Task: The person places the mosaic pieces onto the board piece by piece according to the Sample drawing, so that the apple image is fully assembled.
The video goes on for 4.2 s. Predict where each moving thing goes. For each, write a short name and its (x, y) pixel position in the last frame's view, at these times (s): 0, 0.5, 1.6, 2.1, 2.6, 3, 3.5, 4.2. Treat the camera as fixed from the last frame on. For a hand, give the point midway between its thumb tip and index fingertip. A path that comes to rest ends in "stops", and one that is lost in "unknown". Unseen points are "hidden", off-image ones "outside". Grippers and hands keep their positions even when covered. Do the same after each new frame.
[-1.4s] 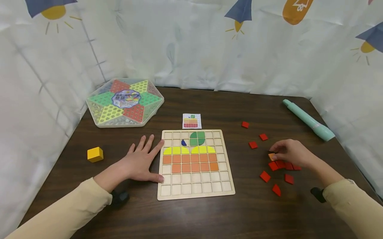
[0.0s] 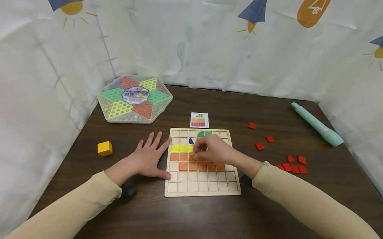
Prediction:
orange square tile: (194, 157) (174, 165) stops
red square tile: (260, 147) (260, 147) (260, 147) (260, 146) (260, 146) (261, 148) (225, 152) (175, 176)
right hand: (189, 159) (168, 167) (183, 160) (249, 148) (258, 147) (259, 150) (222, 155) (170, 177)

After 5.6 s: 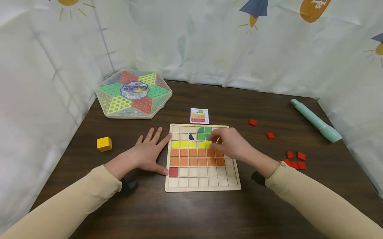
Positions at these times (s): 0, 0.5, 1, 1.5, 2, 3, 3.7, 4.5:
red square tile: (271, 135) (271, 135) (271, 137) (268, 138) (236, 142) (185, 172) stops
right hand: (205, 146) (264, 133) (267, 138) (264, 141) (232, 145) (181, 174) (178, 174) (237, 123)

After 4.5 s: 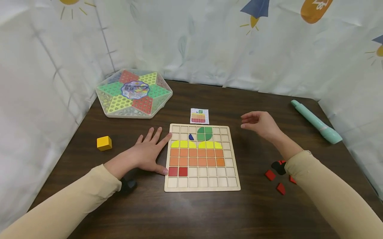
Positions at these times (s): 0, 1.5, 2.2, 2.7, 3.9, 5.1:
red square tile: hidden (244, 134) (202, 167) (193, 172) stops
right hand: (237, 123) (240, 137) (199, 169) (189, 173) (226, 154) (272, 167)

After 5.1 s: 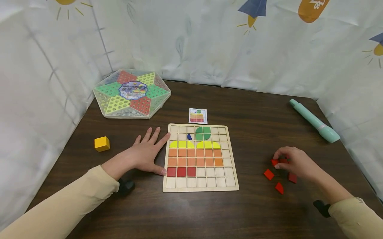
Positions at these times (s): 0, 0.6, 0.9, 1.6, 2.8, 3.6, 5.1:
red square tile: (275, 163) (269, 157) (245, 156) (205, 170) (201, 172) stops
red square tile: (269, 175) (269, 175) (269, 175) (269, 175) (269, 175) (269, 175) (233, 167)
right hand: (271, 166) (266, 161) (242, 157) (203, 172) (197, 173) (255, 158) (231, 168)

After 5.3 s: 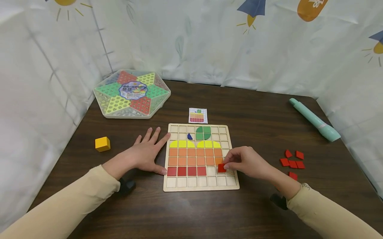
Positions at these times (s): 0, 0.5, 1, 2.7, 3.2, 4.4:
red square tile: (221, 168) (212, 171) stops
red square tile: (285, 162) (285, 162) (285, 162) (284, 162) (283, 162) (221, 171)
right hand: (220, 169) (208, 173) (207, 173) (280, 165) (279, 167) (219, 173)

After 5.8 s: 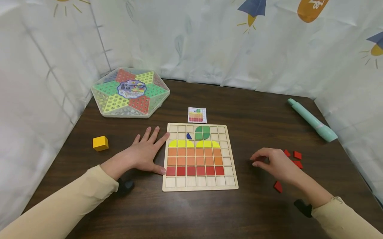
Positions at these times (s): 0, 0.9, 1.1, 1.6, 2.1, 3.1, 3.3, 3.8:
red quarter-circle tile: (278, 187) (278, 184) (277, 184) (268, 179) (239, 165) (183, 169) (176, 174) (171, 181)
right hand: (248, 165) (273, 189) (272, 190) (263, 184) (232, 168) (176, 171) (170, 175) (163, 180)

